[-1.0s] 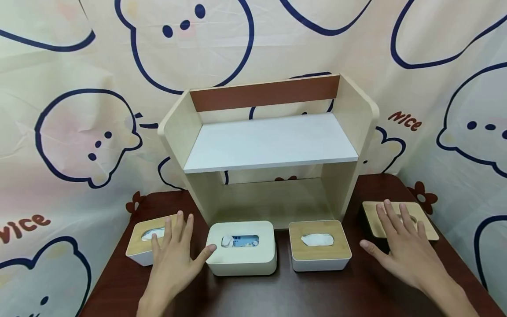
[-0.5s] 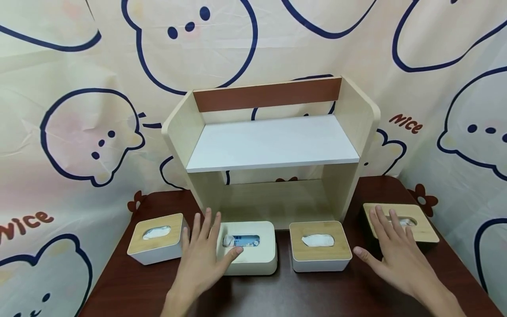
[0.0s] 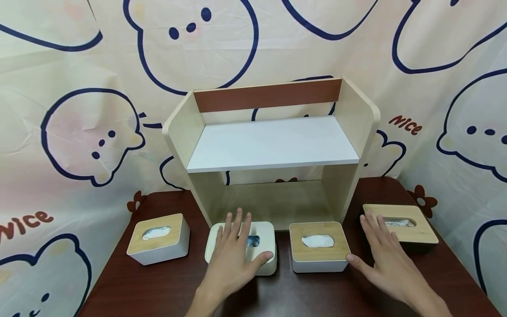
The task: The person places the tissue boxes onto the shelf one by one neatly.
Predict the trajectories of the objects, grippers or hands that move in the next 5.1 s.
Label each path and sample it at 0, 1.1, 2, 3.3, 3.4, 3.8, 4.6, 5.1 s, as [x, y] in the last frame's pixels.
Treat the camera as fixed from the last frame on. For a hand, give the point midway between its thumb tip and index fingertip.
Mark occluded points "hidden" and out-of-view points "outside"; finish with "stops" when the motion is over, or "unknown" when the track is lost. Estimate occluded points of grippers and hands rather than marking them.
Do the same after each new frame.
white tissue box with wooden lid: [320, 247] [320, 247] [320, 246] [319, 234] [318, 231] [316, 222] [310, 210] [309, 209]
left hand: [255, 232] [297, 240] [294, 248] [293, 236] [293, 233] [292, 225] [286, 214] [287, 212]
right hand: [349, 235] [337, 244] [334, 249] [334, 235] [334, 232] [332, 222] [324, 212] [323, 210]

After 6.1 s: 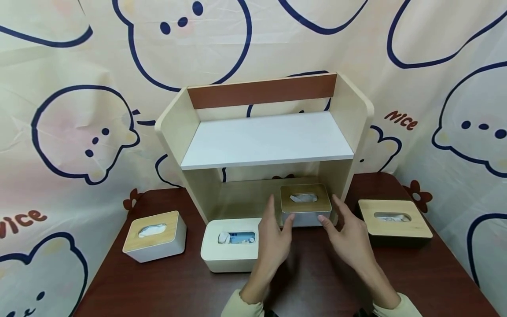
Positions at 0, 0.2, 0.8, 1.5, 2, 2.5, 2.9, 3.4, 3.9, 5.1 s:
cream rounded tissue box: [234, 245] [234, 245] [234, 245] [234, 245] [234, 245] [237, 245] [237, 245] [239, 238] [242, 220] [241, 206]
left hand: [277, 204] [268, 208] [238, 220] [207, 235] [201, 244] [205, 249] [205, 250] [208, 243] [211, 226] [211, 211]
right hand: [322, 205] [313, 210] [286, 224] [263, 239] [261, 245] [261, 246] [261, 245] [263, 238] [266, 219] [260, 204]

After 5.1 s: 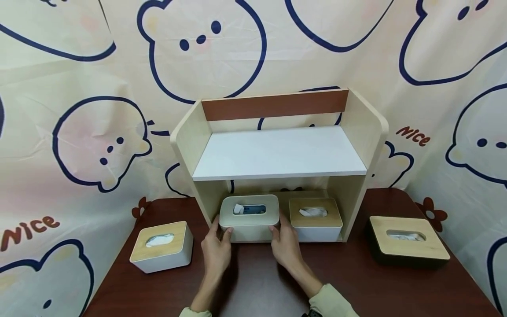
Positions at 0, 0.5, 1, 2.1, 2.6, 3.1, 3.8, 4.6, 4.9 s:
cream rounded tissue box: [250, 217] [250, 217] [250, 218] [262, 217] stops
white tissue box with wooden lid: [162, 247] [162, 247] [162, 247] [162, 247] [162, 247] [162, 247] [162, 247] [170, 249] [176, 251]
left hand: [219, 221] [220, 221] [219, 222] [185, 245] [145, 253] [132, 255] [136, 250] [146, 260] [148, 264]
right hand: [269, 216] [270, 216] [268, 219] [245, 241] [225, 243] [208, 247] [187, 248] [185, 250] [191, 253]

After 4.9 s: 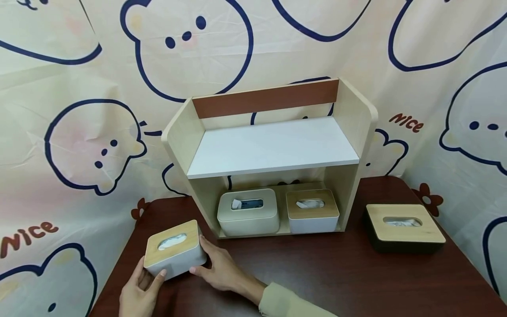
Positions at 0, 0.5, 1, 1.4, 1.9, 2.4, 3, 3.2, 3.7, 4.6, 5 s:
white tissue box with wooden lid: [175, 249] [181, 252] [196, 252] [209, 246] [217, 235] [216, 222] [211, 203] [211, 195] [213, 162] [213, 142] [214, 141]
left hand: [149, 263] [152, 268] [163, 267] [175, 260] [183, 245] [180, 231] [174, 212] [173, 203] [176, 169] [181, 142] [180, 140]
right hand: [190, 251] [198, 246] [215, 246] [228, 243] [238, 234] [240, 222] [239, 205] [240, 196] [242, 164] [237, 140] [236, 139]

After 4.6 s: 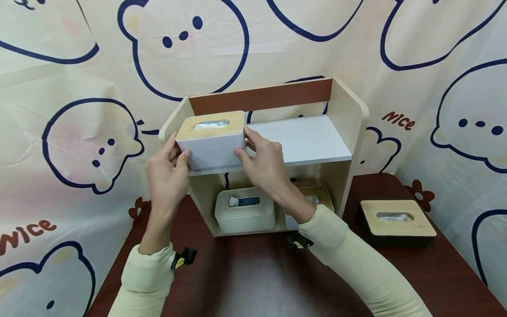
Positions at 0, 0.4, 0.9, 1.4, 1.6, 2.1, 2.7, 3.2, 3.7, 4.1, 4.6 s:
left hand: [179, 140] [177, 138] [179, 144] [196, 182] [212, 194] [247, 215] [288, 224] [321, 232] [347, 236] [357, 229] [363, 228]
right hand: [234, 138] [233, 138] [239, 143] [271, 173] [278, 185] [302, 210] [334, 221] [360, 227] [399, 232] [423, 232] [421, 225]

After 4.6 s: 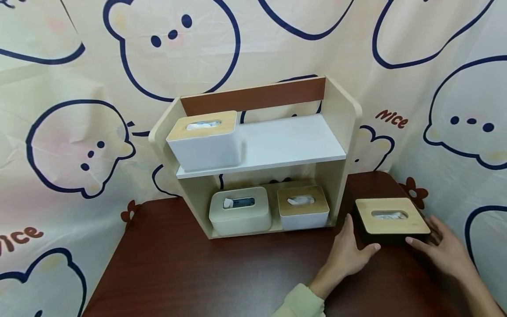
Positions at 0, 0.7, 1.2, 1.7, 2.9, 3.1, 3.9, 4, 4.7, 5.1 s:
black tissue box with wooden lid: [391, 221] [391, 221] [391, 226] [391, 231] [338, 232] [325, 230] [289, 222] [288, 221] [292, 205] [294, 196]
left hand: [358, 228] [364, 229] [361, 229] [356, 232] [303, 237] [291, 237] [255, 233] [254, 231] [251, 216] [252, 207]
right hand: [415, 223] [413, 222] [415, 226] [421, 234] [363, 237] [351, 235] [316, 225] [315, 224] [325, 208] [329, 199]

